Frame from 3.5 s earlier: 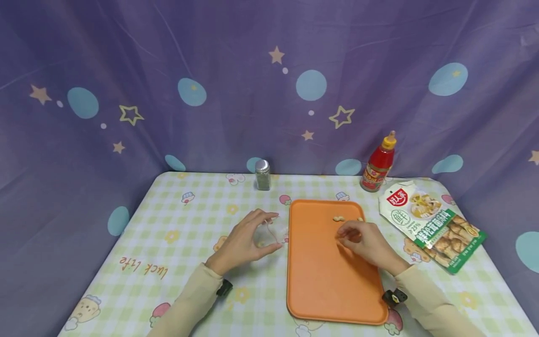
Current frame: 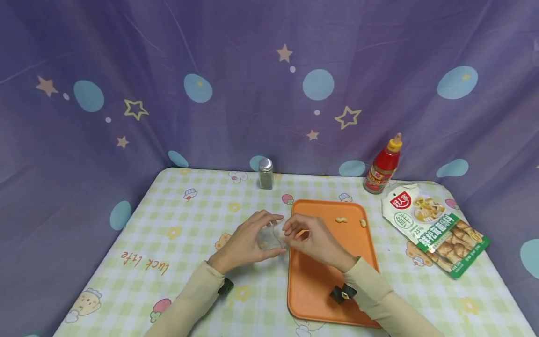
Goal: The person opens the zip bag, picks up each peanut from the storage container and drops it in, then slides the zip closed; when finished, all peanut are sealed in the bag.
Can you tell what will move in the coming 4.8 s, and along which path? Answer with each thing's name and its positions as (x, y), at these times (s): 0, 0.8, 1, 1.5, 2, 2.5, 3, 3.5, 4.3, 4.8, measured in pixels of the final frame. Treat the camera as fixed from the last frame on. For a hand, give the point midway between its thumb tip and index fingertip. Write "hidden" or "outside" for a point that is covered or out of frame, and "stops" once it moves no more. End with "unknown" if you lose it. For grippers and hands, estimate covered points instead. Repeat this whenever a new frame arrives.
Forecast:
peanut in shell: (341, 220) (340, 219) (340, 219) (339, 219) (340, 219) (329, 221) (302, 225) (285, 229) hidden hidden
right hand: (277, 236) (306, 231) (316, 228) (331, 219) (332, 220) (321, 223) (294, 228) (277, 231) (285, 231) (320, 225)

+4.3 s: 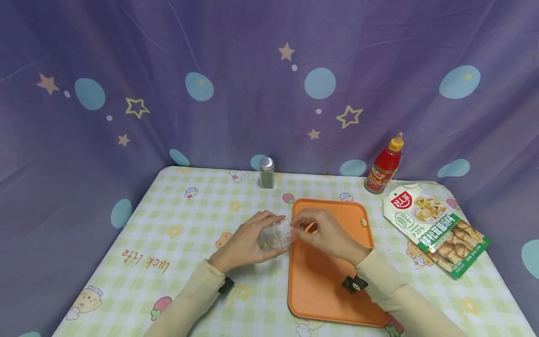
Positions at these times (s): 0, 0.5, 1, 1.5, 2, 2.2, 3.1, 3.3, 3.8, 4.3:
peanut in shell: (364, 222) (363, 221) (363, 221) (363, 221) (355, 222) (352, 223) (321, 226) (310, 226) (290, 233) (282, 240)
right hand: (286, 231) (321, 225) (346, 223) (354, 220) (348, 222) (344, 223) (315, 228) (304, 227) (283, 235) (275, 241)

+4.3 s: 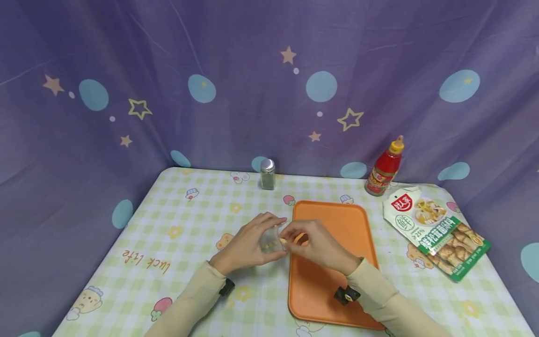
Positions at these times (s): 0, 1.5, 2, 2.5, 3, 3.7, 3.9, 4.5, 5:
clear zip bag: (272, 240) (276, 239) (281, 241) (285, 240) (281, 245) (269, 246) (266, 244) (261, 245) (259, 247)
left hand: (282, 237) (283, 239) (287, 242) (280, 221) (274, 221) (259, 218) (254, 216) stops
right hand: (276, 242) (281, 234) (282, 235) (288, 232) (286, 228) (271, 224) (268, 221) (258, 218) (253, 220)

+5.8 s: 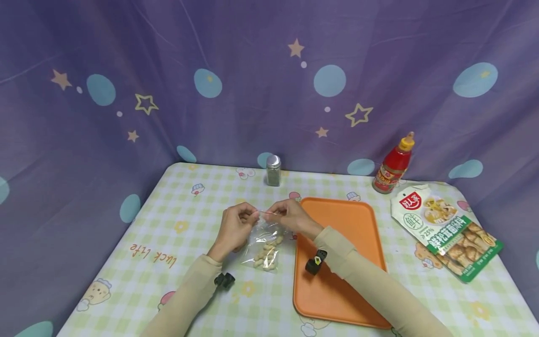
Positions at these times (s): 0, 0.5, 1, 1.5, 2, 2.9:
clear zip bag: (264, 243) (264, 243) (264, 243) (265, 243) (266, 240) (275, 230)
left hand: (253, 214) (252, 215) (251, 215) (250, 215) (251, 214) (253, 238)
right hand: (258, 217) (264, 219) (270, 221) (277, 222) (279, 221) (284, 209)

